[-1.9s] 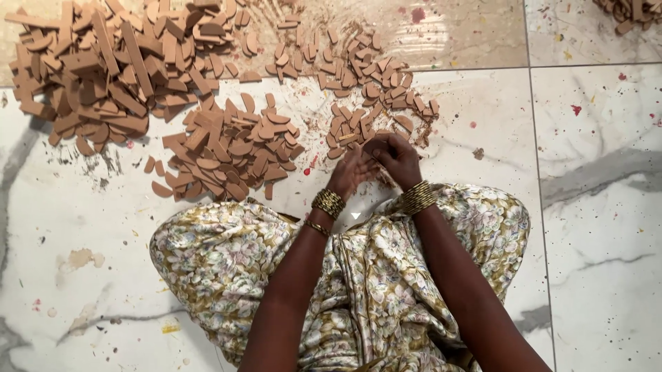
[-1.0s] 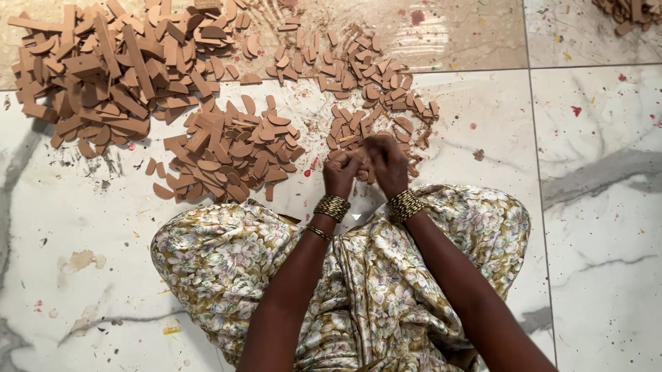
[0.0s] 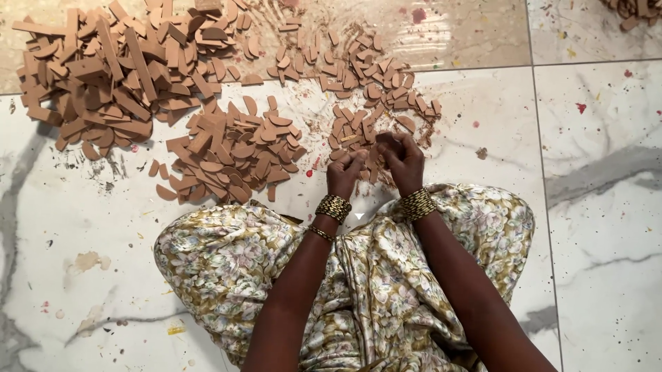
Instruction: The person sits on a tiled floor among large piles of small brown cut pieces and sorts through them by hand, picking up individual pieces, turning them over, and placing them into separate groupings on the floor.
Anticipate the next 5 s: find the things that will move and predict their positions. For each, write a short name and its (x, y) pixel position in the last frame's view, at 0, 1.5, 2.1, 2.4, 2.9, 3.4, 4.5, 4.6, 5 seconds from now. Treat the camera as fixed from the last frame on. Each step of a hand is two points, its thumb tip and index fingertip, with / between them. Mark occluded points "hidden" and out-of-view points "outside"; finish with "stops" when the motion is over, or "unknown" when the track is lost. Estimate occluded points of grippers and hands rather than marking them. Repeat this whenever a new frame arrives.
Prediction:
dark brown sandpaper piece: (387, 141) (396, 139) (408, 135) (392, 149) (364, 121) (417, 126) (379, 147) (377, 148) (373, 146)
small brown cut piece: (361, 154) (375, 154) hidden hidden hidden hidden hidden hidden hidden
left hand: (363, 153)/(365, 150) (376, 160)/(372, 140) (354, 140)/(357, 135) (356, 139)/(360, 135) (362, 142)/(367, 134) (359, 142)/(364, 136) (366, 151)/(366, 143) (367, 155)/(366, 147) (344, 144)/(347, 145)
right hand: (383, 144)/(387, 134) (387, 146)/(398, 135) (403, 133)/(404, 119) (378, 156)/(387, 154) (359, 126)/(360, 125) (418, 117)/(423, 119) (370, 157)/(371, 155) (370, 156)/(370, 153) (373, 147)/(379, 125)

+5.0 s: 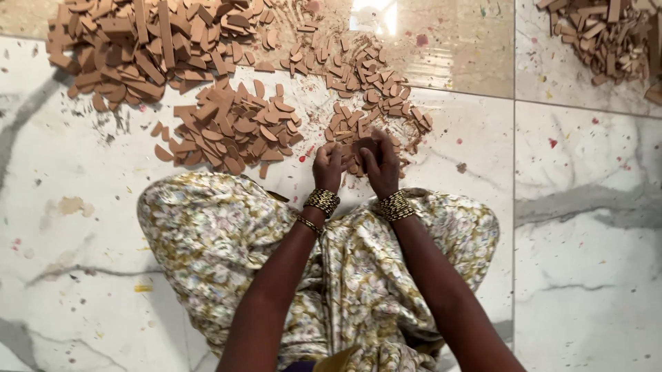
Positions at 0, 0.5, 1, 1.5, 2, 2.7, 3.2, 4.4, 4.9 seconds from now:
dark brown sandpaper piece: (365, 147) (386, 133) (386, 135) (392, 135) (378, 138) (365, 143) (384, 145) (385, 132) (369, 137)
curved brown cut piece: (346, 151) (367, 134) (365, 142) (366, 143) (359, 140) (343, 147) hidden hidden hidden
left hand: (338, 143)/(341, 145) (362, 134)/(366, 139) (360, 141)/(360, 147) (355, 147)/(358, 150) (345, 143)/(343, 137) (352, 154)/(357, 139) (309, 144)/(309, 131) (349, 145)/(355, 143) (351, 142)/(355, 138)
right hand: (365, 149)/(373, 128) (385, 132)/(390, 122) (381, 130)/(380, 129) (388, 130)/(386, 125) (372, 137)/(373, 135) (367, 142)/(368, 132) (391, 147)/(388, 135) (371, 129)/(377, 133) (356, 137)/(362, 139)

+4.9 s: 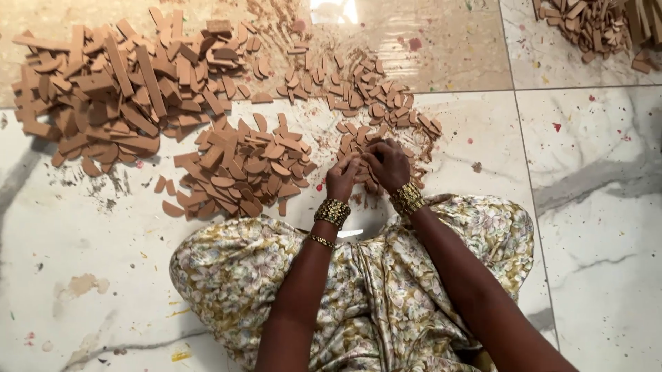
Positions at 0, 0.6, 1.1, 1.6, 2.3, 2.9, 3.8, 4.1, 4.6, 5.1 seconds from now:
dark brown sandpaper piece: (375, 149) (373, 152) (387, 138) (373, 131) (382, 154) (375, 156) (371, 161) (393, 159) (382, 152) (371, 145)
left hand: (356, 156)/(359, 150) (362, 166)/(364, 155) (322, 150)/(325, 147) (348, 156)/(350, 156) (359, 162)/(365, 146) (353, 161)/(363, 148) (358, 165)/(356, 151) (317, 152)/(318, 144) (317, 161)/(319, 154) (348, 157)/(362, 159)
right hand: (363, 151)/(369, 152) (363, 156)/(369, 142) (381, 137)/(380, 117) (365, 144)/(369, 139) (382, 153)/(386, 140) (375, 156)/(375, 152) (370, 158)/(372, 154) (393, 158)/(394, 149) (339, 150)/(334, 139) (365, 157)/(369, 153)

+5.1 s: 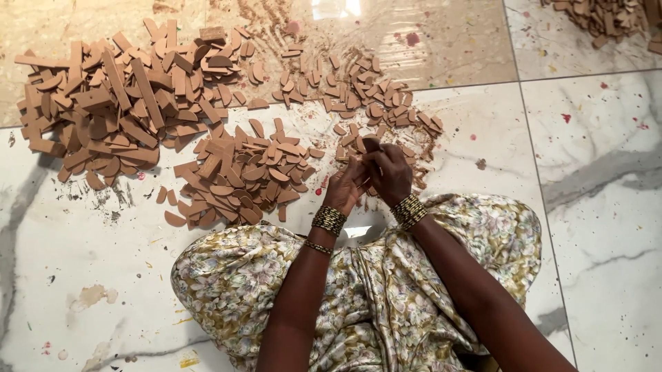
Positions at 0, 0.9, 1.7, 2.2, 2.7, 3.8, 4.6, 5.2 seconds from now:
dark brown sandpaper piece: (371, 145) (379, 150) (385, 164) (362, 148) (338, 143) (381, 153) (373, 146) (383, 153)
small brown cut piece: hidden hidden hidden hidden (322, 154) (361, 157) (356, 154) (362, 153)
left hand: (349, 158)/(364, 159) (356, 163)/(363, 147) (379, 185)/(377, 163) (326, 152)/(329, 154) (317, 153)/(322, 150) (357, 157)/(364, 149) (352, 157)/(360, 143) (365, 162)/(363, 145)
right hand: (366, 158)/(369, 154) (377, 155)/(377, 151) (375, 167)/(377, 162) (363, 151)/(351, 137) (329, 151)/(332, 143) (375, 166)/(375, 160) (372, 154)/(371, 135) (387, 158)/(386, 138)

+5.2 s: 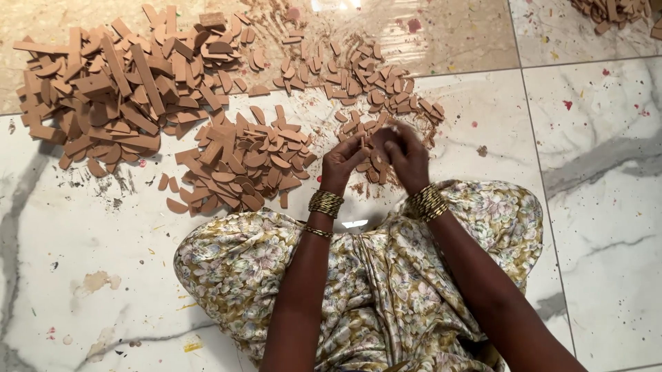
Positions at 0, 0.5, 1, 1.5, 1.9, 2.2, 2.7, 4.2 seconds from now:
dark brown sandpaper piece: (384, 141) (391, 133) (383, 137) (375, 141) (369, 144) (374, 147) (376, 145) (370, 155)
left hand: (366, 150)/(364, 133) (351, 143)/(343, 135) (335, 144)/(343, 146) (346, 143)/(352, 145) (356, 150)/(365, 158) (350, 151)/(358, 154) (352, 151)/(360, 152) (351, 151)/(359, 145)
right hand: (388, 146)/(387, 126) (399, 132)/(390, 121) (363, 139)/(368, 135) (367, 142)/(374, 134) (362, 160)/(367, 152) (373, 155)/(369, 145) (377, 151)/(377, 139) (378, 157)/(374, 151)

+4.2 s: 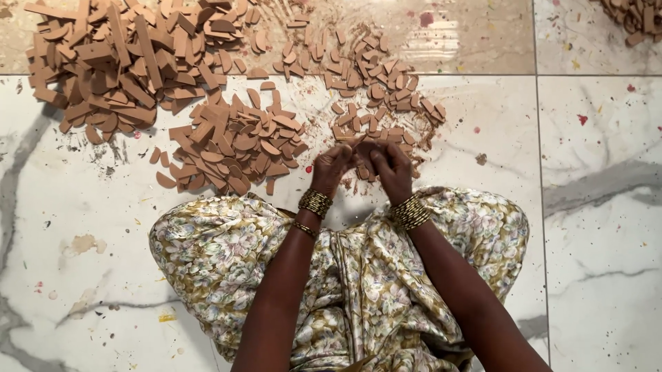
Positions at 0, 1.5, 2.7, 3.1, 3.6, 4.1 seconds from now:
dark brown sandpaper piece: (367, 151) (382, 145) (371, 147) (391, 141) (377, 133) (378, 137)
thin brown cut piece: (356, 144) (364, 155) (354, 153) hidden hidden hidden
left hand: (347, 145)/(357, 139) (355, 147)/(370, 160) (358, 148)/(362, 150) (302, 133)/(307, 132) (334, 137)/(342, 135) (351, 141)/(356, 143)
right hand: (375, 153)/(371, 147) (376, 145)/(379, 135) (370, 145)/(368, 135) (391, 144)/(394, 126) (366, 140)/(367, 128) (369, 145)/(372, 139)

